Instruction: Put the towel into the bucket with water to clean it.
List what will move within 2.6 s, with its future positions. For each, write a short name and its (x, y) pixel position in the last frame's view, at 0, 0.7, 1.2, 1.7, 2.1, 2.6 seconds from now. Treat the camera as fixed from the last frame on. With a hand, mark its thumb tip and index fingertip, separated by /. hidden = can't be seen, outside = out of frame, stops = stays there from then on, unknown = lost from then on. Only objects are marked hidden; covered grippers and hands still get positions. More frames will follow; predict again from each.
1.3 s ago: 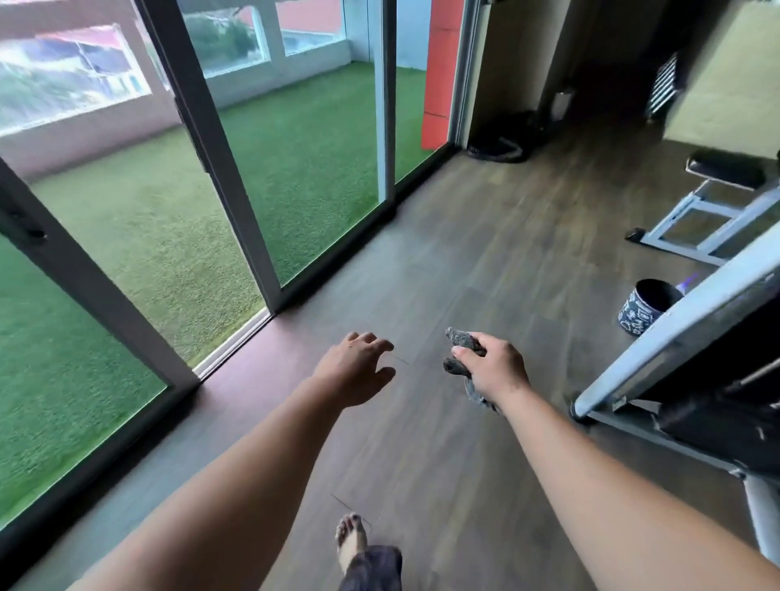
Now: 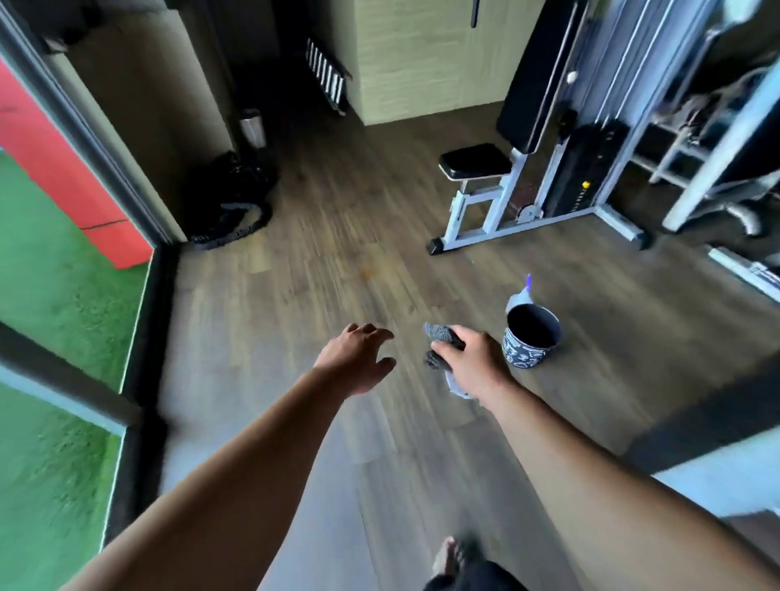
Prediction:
gray towel: (444, 355) (549, 234) (592, 245) (575, 303) (561, 343) (556, 345)
left hand: (395, 358)/(393, 330) (545, 214)/(542, 216) (596, 225)/(585, 236) (571, 294)/(567, 297) (555, 332)/(555, 333) (553, 332)/(546, 331)
right hand: (435, 344)/(436, 343) (559, 203)/(551, 216) (628, 232)/(606, 243) (592, 301)/(585, 307) (575, 350)/(571, 351) (577, 347)/(575, 354)

